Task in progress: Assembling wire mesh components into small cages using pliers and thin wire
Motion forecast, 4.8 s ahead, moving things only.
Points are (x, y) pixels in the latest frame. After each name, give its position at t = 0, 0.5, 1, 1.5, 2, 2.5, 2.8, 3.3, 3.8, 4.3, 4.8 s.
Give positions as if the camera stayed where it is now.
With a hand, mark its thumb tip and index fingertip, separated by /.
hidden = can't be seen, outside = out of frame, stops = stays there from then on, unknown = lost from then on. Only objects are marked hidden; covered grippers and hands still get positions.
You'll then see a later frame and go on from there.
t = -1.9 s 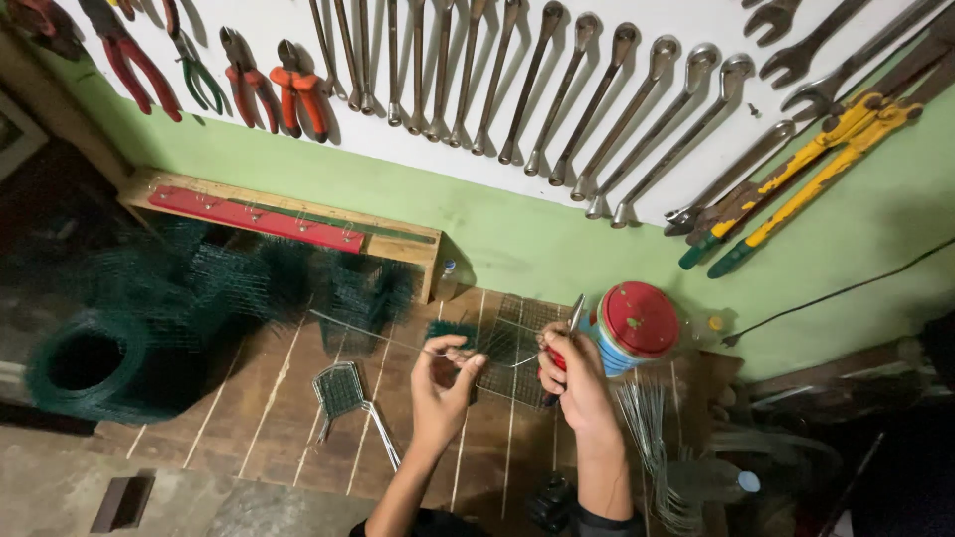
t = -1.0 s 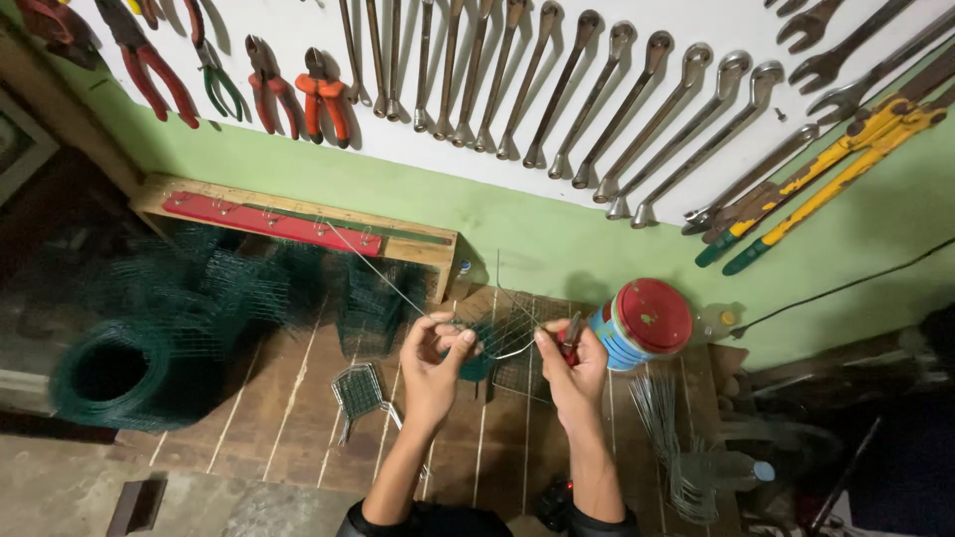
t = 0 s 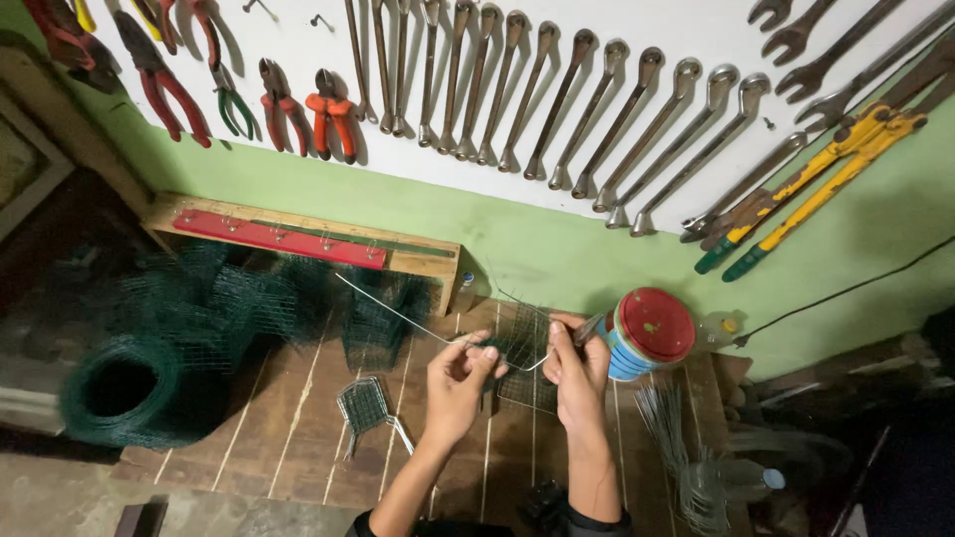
bent wire frame with mesh panel: (516, 340) (521, 339) (518, 329) (517, 332) (514, 338) (518, 334) (513, 323) (519, 326) (509, 321) (498, 324) (494, 329)
red-handled long-nose pliers: (580, 339) (582, 340) (574, 366) (568, 372) (559, 381) (566, 381) (565, 381) (567, 375) (557, 384) (542, 374) (537, 376)
left hand: (492, 352)/(491, 335) (494, 350)/(494, 336) (498, 349)/(493, 328) (497, 356)/(492, 338) (493, 359)/(489, 342) (506, 362)/(495, 339) (502, 353)/(486, 326) (506, 356)/(494, 329) (498, 353)/(484, 328) (490, 353)/(475, 325) (486, 357)/(464, 324)
right hand: (555, 328)/(552, 320) (563, 329)/(568, 304) (549, 358)/(549, 343) (544, 367)/(563, 332) (529, 371)/(538, 350) (538, 370)/(550, 345) (533, 366)/(537, 360) (541, 364)/(555, 362) (529, 363)/(536, 353) (532, 369)/(518, 353) (524, 377)/(511, 359)

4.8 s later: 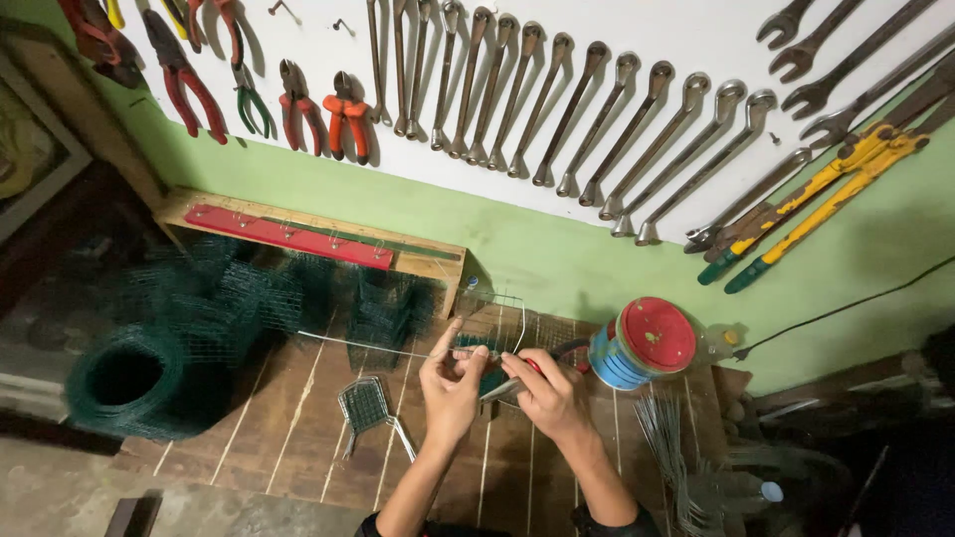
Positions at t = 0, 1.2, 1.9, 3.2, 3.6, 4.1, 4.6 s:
bent wire frame with mesh panel: (491, 325) (521, 328) (522, 324) (520, 321) (524, 327) (525, 332) (531, 335)
red-handled long-nose pliers: (531, 371) (562, 381) (555, 372) (550, 387) (550, 379) (550, 387) (557, 386)
left hand: (482, 353)/(462, 320) (508, 356)/(496, 329) (513, 356)/(500, 335) (530, 351)/(511, 332) (535, 357)/(517, 340) (532, 362)/(515, 345) (540, 365)/(522, 345)
right hand: (519, 373)/(507, 354) (536, 367)/(536, 357) (534, 363)/(537, 356) (573, 369)/(544, 360) (555, 367)/(536, 361) (550, 373)/(533, 366) (554, 376)/(546, 367)

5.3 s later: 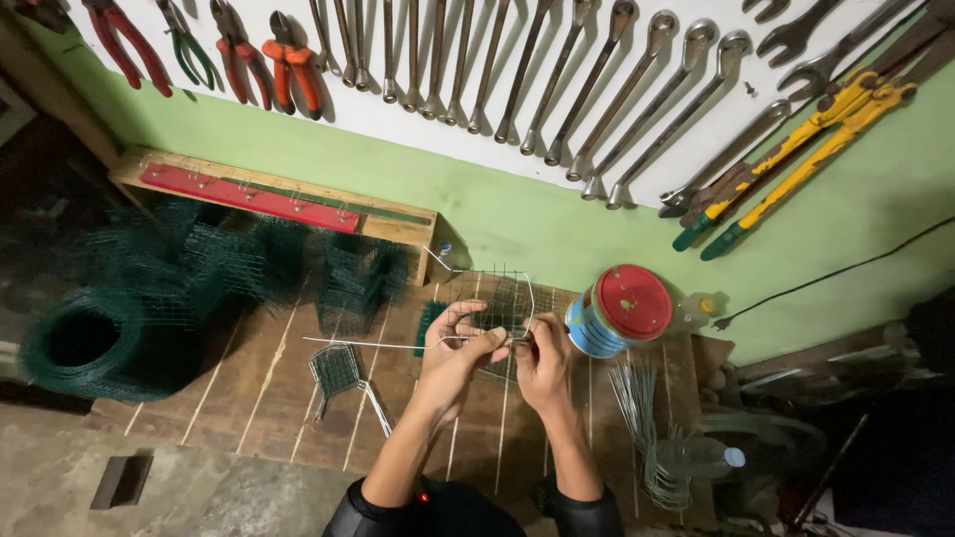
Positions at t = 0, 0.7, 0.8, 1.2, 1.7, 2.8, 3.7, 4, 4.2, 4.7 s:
bent wire frame with mesh panel: (500, 304) (505, 315) (504, 316) (491, 300) (481, 303) (461, 304) (469, 304) (459, 294) (466, 302) (469, 299)
red-handled long-nose pliers: (533, 339) (539, 331) (540, 330) (524, 338) (500, 377) (486, 360) (475, 366) (483, 354) (487, 345) (507, 344)
left hand: (495, 333)/(484, 305) (496, 341)/(495, 314) (496, 341)/(496, 315) (492, 333)/(478, 307) (486, 331)/(470, 315) (464, 336)/(445, 323) (462, 341)/(443, 315) (442, 331)/(420, 295) (450, 335)/(422, 289) (435, 324)/(407, 286)
right hand: (511, 339)/(527, 325) (516, 351)/(530, 326) (516, 348)/(530, 325) (518, 339)/(520, 328) (516, 350)/(491, 373) (488, 352)/(473, 358) (486, 351)/(479, 334) (467, 352)/(470, 355) (484, 347)/(475, 339) (493, 328)/(484, 334)

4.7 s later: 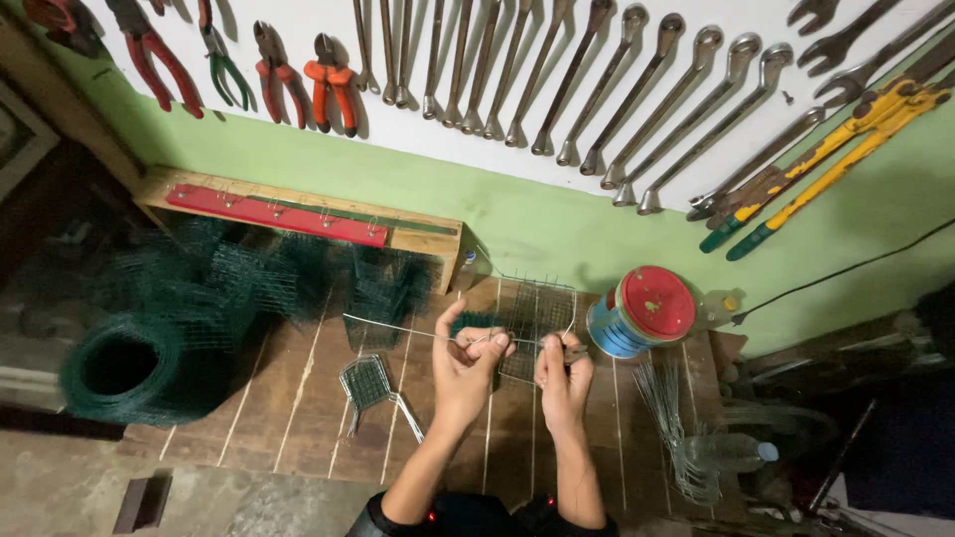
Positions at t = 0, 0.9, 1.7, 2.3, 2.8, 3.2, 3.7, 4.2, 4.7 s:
bent wire frame with mesh panel: (528, 313) (536, 310) (543, 321) (550, 322) (555, 315) (561, 304) (577, 313) (585, 317) (593, 327)
red-handled long-nose pliers: (567, 355) (570, 355) (557, 366) (556, 374) (572, 364) (560, 379) (574, 375) (587, 370) (597, 366)
left hand: (499, 340)/(466, 303) (508, 337)/(489, 318) (513, 343)/(492, 320) (521, 349)/(500, 329) (533, 346)/(512, 336) (541, 340)/(520, 348) (568, 352)/(549, 366) (579, 355)/(555, 384) (578, 357)/(553, 379)
right hand: (552, 340)/(542, 346) (550, 342)/(540, 340) (528, 350)/(527, 348) (544, 362)/(543, 353) (546, 351)/(549, 345) (582, 361)/(554, 348) (576, 361)/(558, 347) (590, 363)/(579, 351) (591, 362)/(596, 346)

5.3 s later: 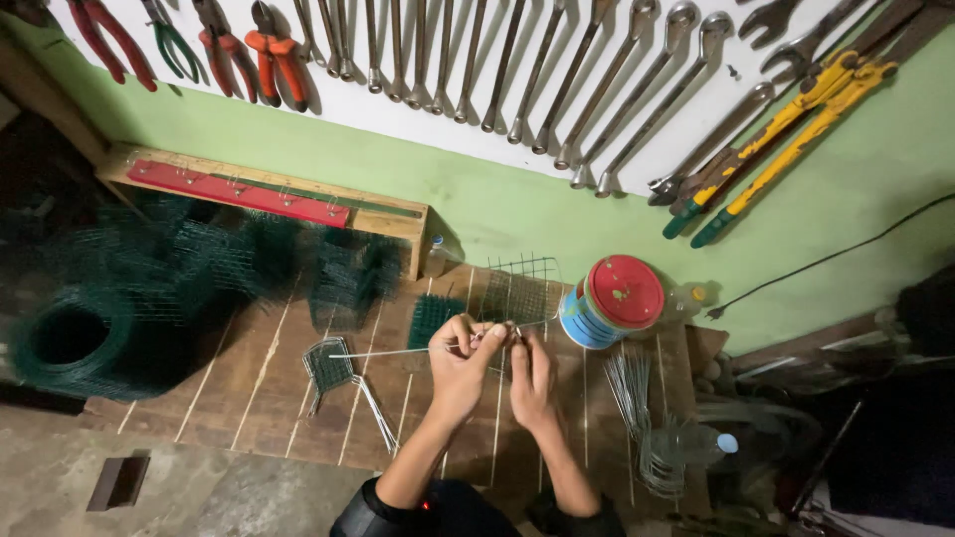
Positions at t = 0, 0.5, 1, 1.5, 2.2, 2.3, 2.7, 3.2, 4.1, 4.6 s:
bent wire frame with mesh panel: (516, 297) (513, 314) (513, 318) (514, 320) (520, 322) (521, 324) (516, 316) (516, 317) (515, 310) (514, 309)
red-handled long-nose pliers: (518, 346) (507, 387) (506, 385) (507, 387) (509, 388) (509, 388) (503, 387) (502, 388) (497, 389) (512, 365)
left hand: (499, 330)/(470, 350) (496, 340)/(468, 365) (496, 341)/(465, 367) (497, 339)/(463, 369) (501, 343)/(466, 374) (500, 343)/(466, 374) (499, 340)/(465, 374) (498, 341)/(466, 375) (496, 341)/(463, 379) (490, 342)/(449, 372)
right hand: (519, 342)/(509, 333) (520, 357)/(496, 376) (519, 353)/(498, 393) (521, 355)/(496, 396) (524, 355)/(502, 381) (524, 356)/(502, 382) (519, 356)/(497, 372) (520, 355)/(495, 366) (516, 358)/(490, 372) (511, 362)/(508, 358)

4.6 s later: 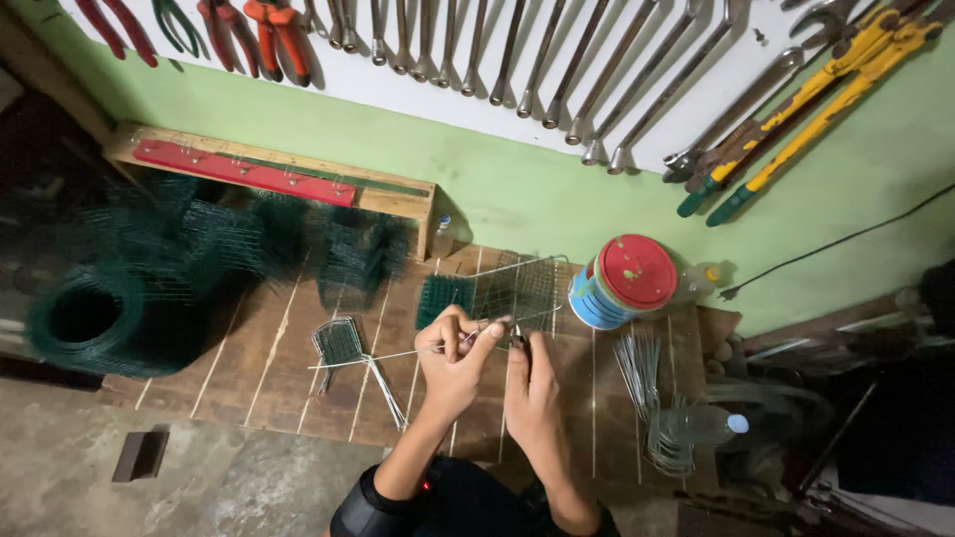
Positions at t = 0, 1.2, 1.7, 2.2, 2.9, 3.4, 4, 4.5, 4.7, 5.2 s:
bent wire frame with mesh panel: (519, 292) (507, 278) (492, 266) (500, 249) (474, 260) (474, 263) (474, 272) (482, 282) (472, 271) (472, 273)
red-handled long-nose pliers: (518, 349) (498, 332) (509, 324) (513, 303) (510, 308) (484, 321) (482, 336) (492, 342) (487, 338) (489, 334)
left hand: (494, 326)/(453, 356) (477, 317)/(442, 347) (469, 309)/(448, 306) (388, 273)/(332, 260) (436, 315)/(442, 252) (433, 317)/(431, 252) (426, 332)/(430, 257) (433, 345)/(440, 267) (430, 329)/(426, 258) (431, 327)/(431, 257)
right hand: (517, 346)/(513, 342) (497, 334)/(485, 331) (507, 300)/(497, 308) (520, 279)/(510, 286) (506, 287)/(499, 298) (463, 316)/(459, 309) (460, 327)/(454, 319) (462, 333)/(462, 329) (464, 325)/(463, 325) (461, 321)/(455, 323)

